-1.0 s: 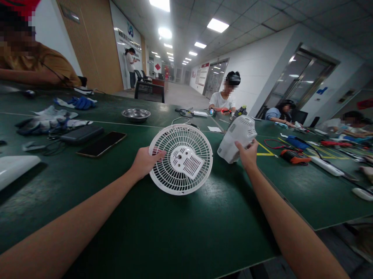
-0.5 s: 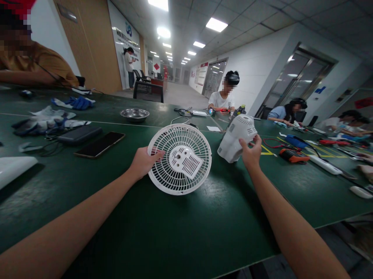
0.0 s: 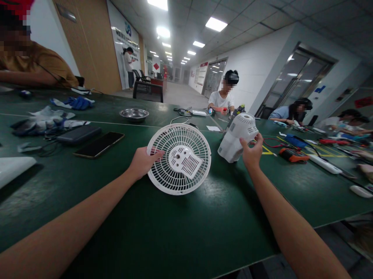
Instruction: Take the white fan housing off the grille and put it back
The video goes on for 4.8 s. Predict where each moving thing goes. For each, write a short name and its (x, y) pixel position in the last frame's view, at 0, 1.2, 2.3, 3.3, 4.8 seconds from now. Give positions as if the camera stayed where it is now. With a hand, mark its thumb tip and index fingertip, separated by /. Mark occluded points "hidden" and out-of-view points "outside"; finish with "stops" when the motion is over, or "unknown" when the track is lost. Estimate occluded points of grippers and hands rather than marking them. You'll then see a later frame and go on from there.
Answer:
round white fan grille with motor: (179, 159) (179, 159) (180, 158) (179, 166) (177, 169)
white fan housing with label: (244, 130) (210, 145) (201, 143) (201, 143) (205, 147)
left hand: (164, 152)/(162, 154) (164, 153)/(162, 154) (164, 151)/(162, 153) (157, 147)/(162, 151) (161, 150)/(164, 153)
right hand: (241, 139)/(256, 132) (207, 151)/(214, 145) (197, 154)/(187, 159) unknown

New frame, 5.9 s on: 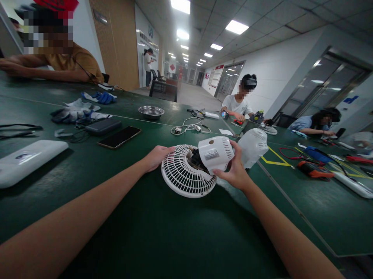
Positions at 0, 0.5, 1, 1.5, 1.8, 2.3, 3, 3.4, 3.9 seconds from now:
white fan housing with label: (216, 154) (219, 153) (217, 157) (217, 161) (215, 162) (216, 162) (214, 160) (212, 159) (205, 159)
right hand: (213, 170)/(228, 140) (215, 168)/(229, 138) (214, 170)/(224, 137) (213, 175)/(222, 139) (212, 176)/(220, 141) (214, 176)/(221, 141) (211, 176)/(220, 140) (210, 174)/(222, 140) (208, 173)/(214, 142)

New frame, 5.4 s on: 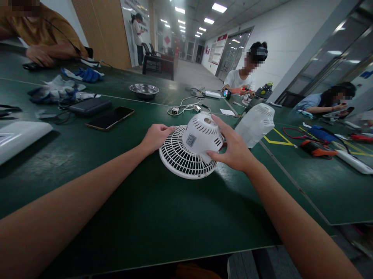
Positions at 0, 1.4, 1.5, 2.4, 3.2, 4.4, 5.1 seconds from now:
round white fan grille with motor: (187, 153) (187, 153) (187, 153) (186, 153) (191, 158) stops
left hand: (175, 128)/(174, 133) (174, 128)/(173, 134) (174, 127)/(173, 134) (174, 129)/(173, 134) (194, 142)/(193, 130) (197, 151)/(194, 134) (183, 140)/(186, 133)
right hand: (209, 152)/(212, 115) (210, 151)/(214, 123) (209, 151)/(214, 122) (211, 153)/(213, 123) (215, 152)/(214, 124) (214, 153)/(218, 121) (214, 146)/(212, 124)

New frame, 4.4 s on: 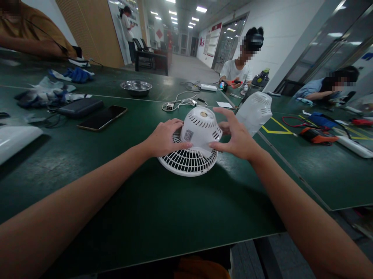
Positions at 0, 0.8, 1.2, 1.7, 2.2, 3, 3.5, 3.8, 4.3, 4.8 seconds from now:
round white fan grille with motor: (188, 153) (186, 151) (187, 151) (186, 149) (182, 152) (183, 146) (196, 120) (188, 124) (190, 134) (191, 133)
white fan housing with label: (200, 130) (192, 130) (191, 130) (197, 122) (197, 125) (196, 109) (203, 101) (194, 115) (215, 113) (229, 116)
left hand: (192, 145)/(189, 128) (177, 135)/(180, 128) (177, 136)/(180, 129) (186, 138)/(182, 125) (189, 143)/(186, 126) (153, 109)/(167, 118) (151, 106)/(170, 113) (172, 123)/(172, 122) (174, 126)/(172, 126) (172, 126)/(172, 126)
right hand: (209, 146)/(212, 111) (208, 139)/(205, 115) (204, 145)/(204, 116) (204, 143)/(207, 111) (205, 148)/(203, 123) (201, 145)/(213, 111) (219, 122)/(211, 120) (213, 125)/(205, 127) (212, 129)/(221, 112) (224, 129)/(231, 115)

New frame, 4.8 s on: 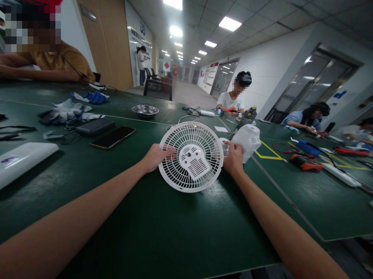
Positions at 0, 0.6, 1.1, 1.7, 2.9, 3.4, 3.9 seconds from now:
stack of white fan housings: (246, 142) (245, 141) (244, 138) (247, 130) (243, 143) stops
right hand: (220, 153)/(225, 142) (240, 144)/(252, 135) (232, 151)/(247, 147) (233, 141)/(248, 139) (247, 141)/(267, 136) (250, 142)/(268, 135) (242, 142)/(268, 134)

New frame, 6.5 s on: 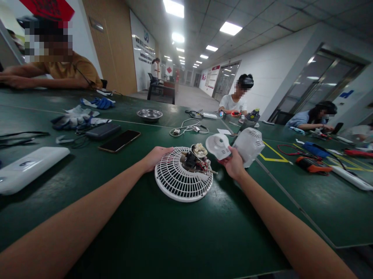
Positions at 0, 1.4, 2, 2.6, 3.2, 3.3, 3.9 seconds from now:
white vented fan housing: (219, 146) (197, 153) (198, 157) stops
right hand: (227, 147)/(224, 146) (201, 169)/(204, 144) (203, 171)/(206, 148) (205, 172)/(210, 141) (203, 172)/(209, 147) (203, 172)/(208, 147) (207, 173)/(210, 148)

